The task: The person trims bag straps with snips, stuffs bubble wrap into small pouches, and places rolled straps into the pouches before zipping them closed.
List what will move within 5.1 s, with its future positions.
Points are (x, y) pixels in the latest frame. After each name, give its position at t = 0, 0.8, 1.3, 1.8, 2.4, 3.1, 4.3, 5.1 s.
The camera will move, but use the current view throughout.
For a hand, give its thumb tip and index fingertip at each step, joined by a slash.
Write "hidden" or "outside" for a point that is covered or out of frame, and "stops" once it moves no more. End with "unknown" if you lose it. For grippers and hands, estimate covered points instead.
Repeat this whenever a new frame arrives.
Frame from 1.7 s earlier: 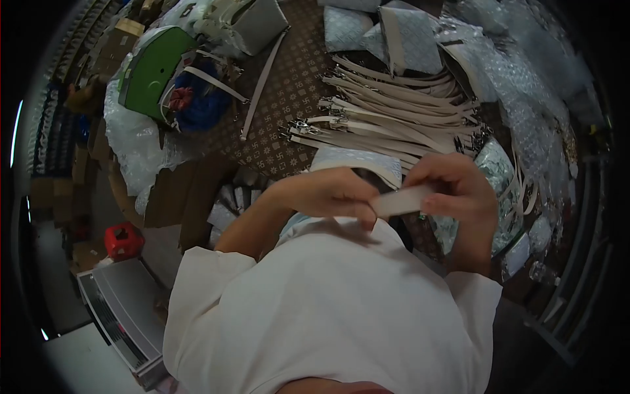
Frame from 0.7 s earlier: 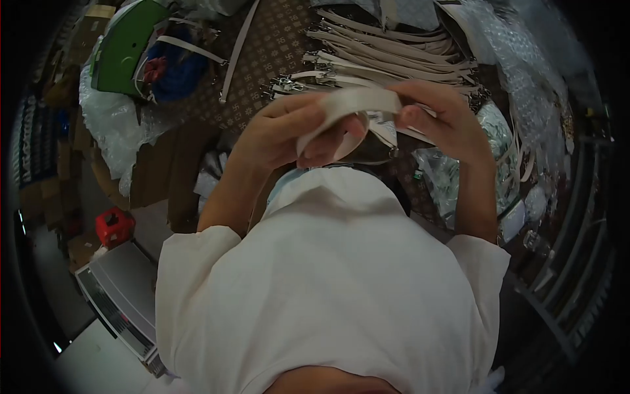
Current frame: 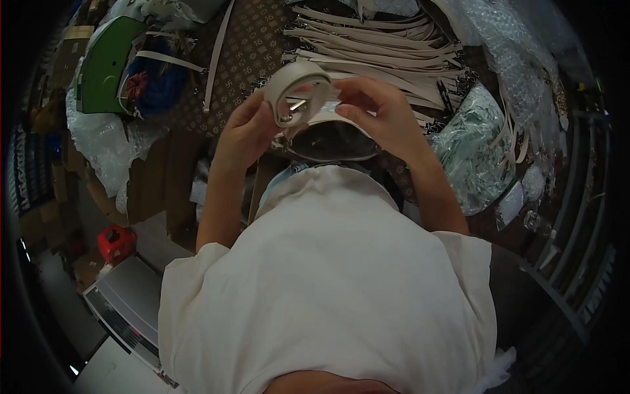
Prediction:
pale patterned zip pouch: (333, 136) (332, 116) (330, 123) (322, 132) (330, 129) (340, 134) (259, 120) (208, 134)
left hand: (259, 106)/(287, 93) (327, 143)/(323, 141) (314, 150)/(315, 149) (289, 134)/(297, 132) (257, 131)/(262, 126) (269, 136)/(273, 137) (231, 81)/(267, 72) (190, 147)/(205, 118)
right hand: (339, 112)/(340, 93) (362, 121)/(358, 119) (364, 124)/(361, 123) (363, 125)/(361, 122) (261, 148)/(279, 133) (288, 139)/(297, 137) (208, 55)/(203, 33) (207, 159)/(186, 130)

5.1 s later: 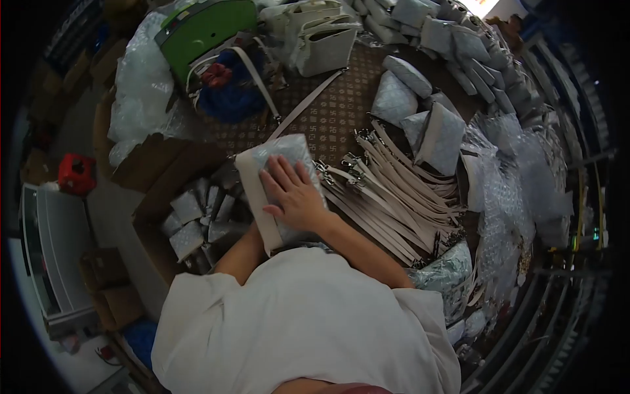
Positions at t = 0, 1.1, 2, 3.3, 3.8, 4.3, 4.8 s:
pale patterned zip pouch: (276, 187) (441, 156) hidden (426, 134) stops
left hand: (255, 186)/(280, 172) (274, 158)/(276, 152) (340, 256)/(370, 228) (347, 249)/(373, 226) (353, 254)/(371, 234) (350, 218)/(361, 211) (350, 219)/(363, 214)
right hand: (265, 207)/(265, 172) (458, 195)/(460, 184) (432, 295)/(432, 294) (452, 294)/(451, 290) (438, 282)/(436, 284) (449, 279)/(449, 279) (437, 198)/(442, 198)

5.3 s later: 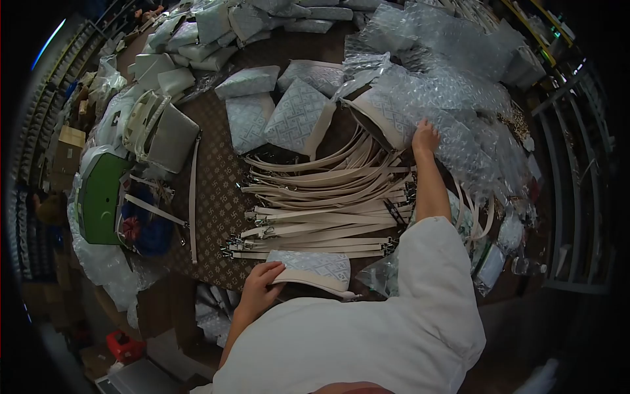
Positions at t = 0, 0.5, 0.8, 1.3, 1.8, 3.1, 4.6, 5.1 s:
pale patterned zip pouch: (310, 274) (313, 272) (313, 272) (313, 272) (313, 272) (300, 277) (298, 288) (290, 309)
bubble wrap sheet: (448, 138) (256, 203) (235, 218) (243, 256) (269, 261) (295, 296) hidden hidden
beige strap with metal clasps: hidden hidden hidden hidden hidden hidden (332, 203) (304, 274)
left hand: (283, 283)/(283, 267) (294, 259)/(292, 231) (221, 242)/(203, 220) (211, 278)/(217, 250) (238, 281)/(225, 263) (275, 299)/(277, 280) (297, 310)/(301, 302) (261, 300)/(270, 300)
right hand: (421, 130)/(425, 119) (285, 210)/(276, 209) (298, 219)/(302, 182) (301, 244)/(302, 190) (316, 293)/(319, 276) (321, 305)/(316, 301) (340, 206)/(339, 204) (352, 233)/(353, 236)

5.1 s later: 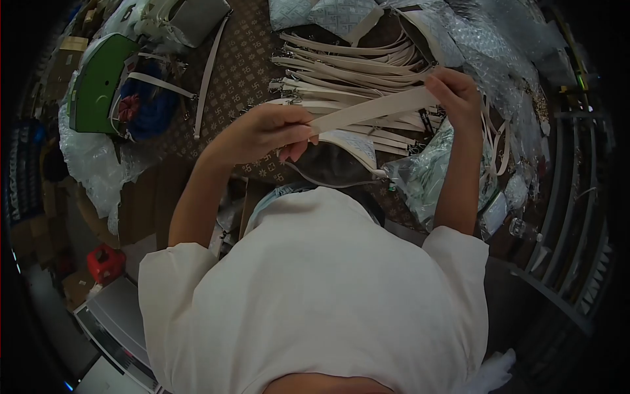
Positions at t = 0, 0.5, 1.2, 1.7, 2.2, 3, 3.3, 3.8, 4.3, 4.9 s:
beige strap with metal clasps: (369, 109) (359, 138) (310, 94) (289, 104) (288, 110) (286, 126) (288, 127) (291, 125) (296, 126) (303, 127)
black thread snips: (426, 122) (426, 122) (426, 122) (423, 112) (428, 88) (320, 124) (321, 123) (323, 123) (351, 107) (333, 123)
left hand: (309, 134)/(317, 139) (292, 164)/(314, 169) (279, 97)/(284, 91) (257, 82)/(276, 76) (275, 105)/(295, 98) (269, 116)/(293, 116) (270, 118)/(294, 120) (272, 118)/(297, 118) (275, 116)/(303, 122) (284, 115)/(305, 119)
right hand: (427, 79)/(424, 88) (428, 100)/(425, 106) (320, 114)/(325, 104) (425, 121)/(433, 114) (419, 86)/(413, 90) (327, 136)/(322, 105) unknown

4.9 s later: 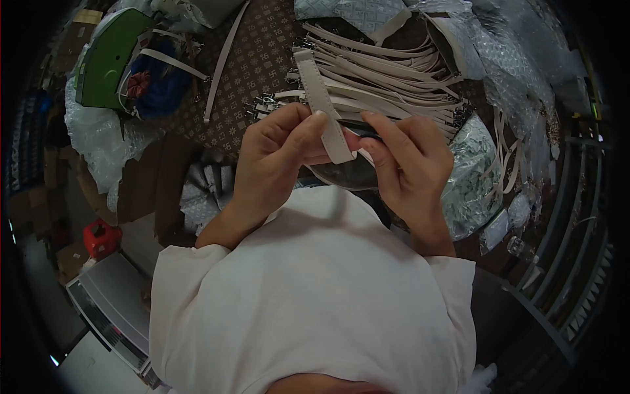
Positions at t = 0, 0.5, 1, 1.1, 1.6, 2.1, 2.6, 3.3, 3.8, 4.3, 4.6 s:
beige strap with metal clasps: (331, 130) (314, 116) (349, 113) (351, 115) (362, 147) (358, 145) (357, 151) (360, 146) (362, 145) stops
black thread snips: (360, 128) (370, 140) (408, 101) (412, 97) (424, 96) (424, 131) (377, 144) (383, 139) stops
left hand: (313, 115)/(333, 120) (309, 117)/(321, 105) (348, 107)/(360, 105) (356, 121)/(359, 105) (359, 140)/(384, 137) (356, 136)/(379, 139) (355, 141)/(375, 152) (354, 139)/(374, 152) (356, 137)/(375, 149) (358, 139)/(375, 154) (359, 143)/(379, 146)
right hand: (366, 143)/(371, 119) (341, 147)/(361, 132) (373, 97)/(363, 86) (374, 88)/(375, 93) (401, 89)/(396, 127) (412, 139)/(419, 111) (385, 160)/(392, 133) stops

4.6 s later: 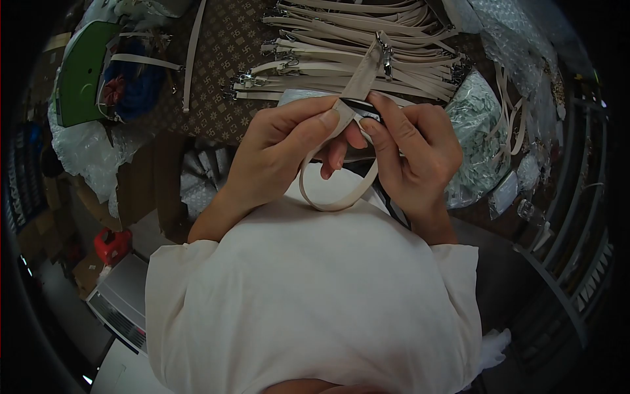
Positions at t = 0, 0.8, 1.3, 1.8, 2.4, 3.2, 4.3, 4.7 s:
pale patterned zip pouch: (307, 96) (307, 96) (307, 96) (307, 96) (307, 96) (307, 96) (321, 109) (329, 109)
beige strap with metal clasps: (340, 120) (327, 104) (300, 36) (327, 111) (301, 102) (302, 74) hidden hidden
left hand: (329, 117)/(357, 116) (306, 105)/(323, 93) (130, 121)/(159, 152) (325, 134)/(331, 134) (200, 102)/(227, 134) (248, 80)/(277, 82) (335, 147)/(333, 146) (335, 141)/(337, 141)
right hand: (367, 128)/(377, 97) (360, 119)/(350, 99) (464, 58)/(459, 42) (361, 109)/(357, 95) (401, 134)/(392, 125) (339, 101)/(328, 80) (358, 109)/(355, 106) (359, 109)/(352, 103)

